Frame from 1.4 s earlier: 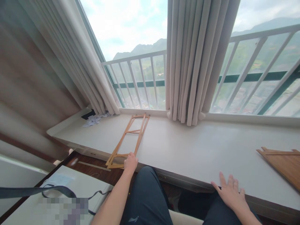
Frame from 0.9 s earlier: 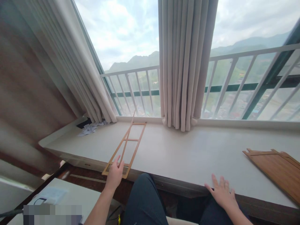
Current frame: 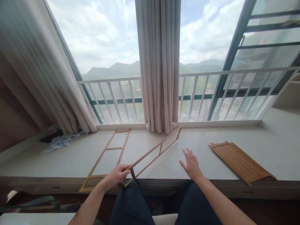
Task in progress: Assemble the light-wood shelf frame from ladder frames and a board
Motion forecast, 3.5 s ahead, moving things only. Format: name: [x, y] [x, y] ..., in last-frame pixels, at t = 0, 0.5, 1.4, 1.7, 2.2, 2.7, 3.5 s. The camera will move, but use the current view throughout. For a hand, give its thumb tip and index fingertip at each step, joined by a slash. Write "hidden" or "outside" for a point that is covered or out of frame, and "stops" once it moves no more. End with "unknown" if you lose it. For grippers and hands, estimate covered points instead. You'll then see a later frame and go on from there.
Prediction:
light-wood ladder frame: [154, 154] [164, 156] [167, 157] [168, 158] [168, 158] [168, 158] hidden
left hand: [132, 171]/[136, 171] [133, 168]/[136, 167] [137, 154]/[135, 155] stops
right hand: [181, 160]/[182, 150] [177, 150]/[175, 146] [177, 151]/[179, 152] [177, 152]/[179, 153] [177, 152]/[180, 154] [177, 152]/[180, 153] [242, 171]/[240, 178]

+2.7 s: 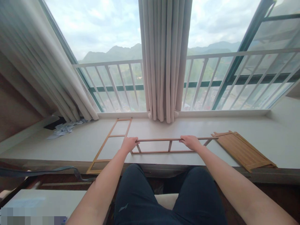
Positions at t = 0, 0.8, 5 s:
light-wood ladder frame: [170, 146] hidden [153, 169]
light-wood shelf board: [242, 151] [242, 144] [184, 156]
right hand: [180, 140]/[182, 141] [243, 159]/[239, 165] [212, 151]/[214, 156]

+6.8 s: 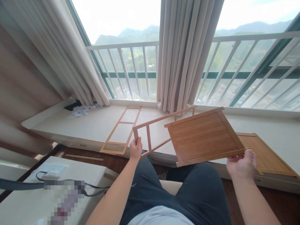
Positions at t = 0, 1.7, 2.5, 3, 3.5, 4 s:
light-wood ladder frame: [163, 130] [174, 136] [158, 134] [154, 126] [156, 124] [154, 123]
light-wood shelf board: [205, 136] [198, 144] [193, 149] [187, 140] [185, 135] [179, 132]
left hand: [140, 136]/[139, 143] [170, 171]/[173, 172] [169, 172]/[170, 171] [160, 151]/[161, 154] [162, 148]/[164, 151] [160, 148]/[161, 152]
right hand: [245, 147]/[246, 150] [174, 143]/[175, 145] [166, 150]/[166, 150] [166, 141]/[166, 142] [163, 135]/[163, 136] [159, 136]/[156, 132]

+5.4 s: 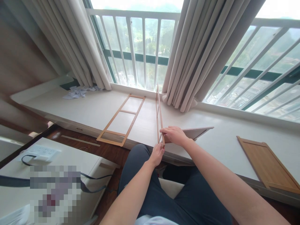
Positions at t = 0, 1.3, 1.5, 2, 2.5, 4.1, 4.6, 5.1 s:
light-wood ladder frame: [160, 117] [159, 119] [160, 119] [159, 122] [158, 124] [156, 122] [158, 122] [159, 121]
light-wood shelf board: [190, 134] [190, 136] [191, 136] [192, 139] [193, 140] [187, 140] [190, 136] [190, 136]
left hand: [164, 148]/[164, 150] [166, 152]/[162, 148] [165, 153]/[161, 147] [147, 189]/[148, 181] outside [48, 179]/[51, 180] outside [145, 163]/[148, 167]

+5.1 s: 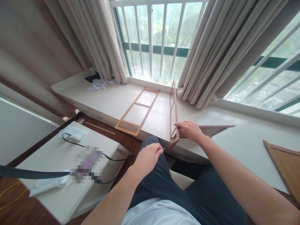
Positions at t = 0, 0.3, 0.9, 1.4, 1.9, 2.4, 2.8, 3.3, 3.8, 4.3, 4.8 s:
small screw: [164, 149] [171, 131] [175, 126] stops
left hand: [161, 151]/[162, 155] [170, 131]/[171, 132] [175, 126]/[174, 129] [175, 126]/[176, 126] [176, 126]/[177, 126] [177, 125]/[177, 126] [177, 126]/[176, 126] stops
right hand: [180, 128]/[175, 126] [179, 128]/[175, 127] [179, 128]/[175, 126] [179, 128]/[175, 120] [178, 127]/[179, 123] [179, 126]/[180, 123] [179, 126]/[178, 122] [179, 127]/[177, 122] [178, 128]/[174, 125] stops

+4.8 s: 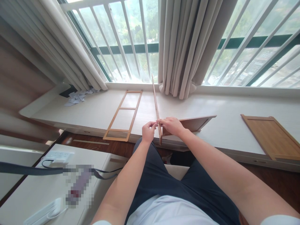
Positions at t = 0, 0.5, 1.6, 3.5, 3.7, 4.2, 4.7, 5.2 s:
small metal hex key: hidden hidden hidden hidden hidden hidden [107, 143] [147, 131]
left hand: [157, 124]/[158, 125] [158, 124]/[158, 125] [114, 145]/[116, 146] unknown

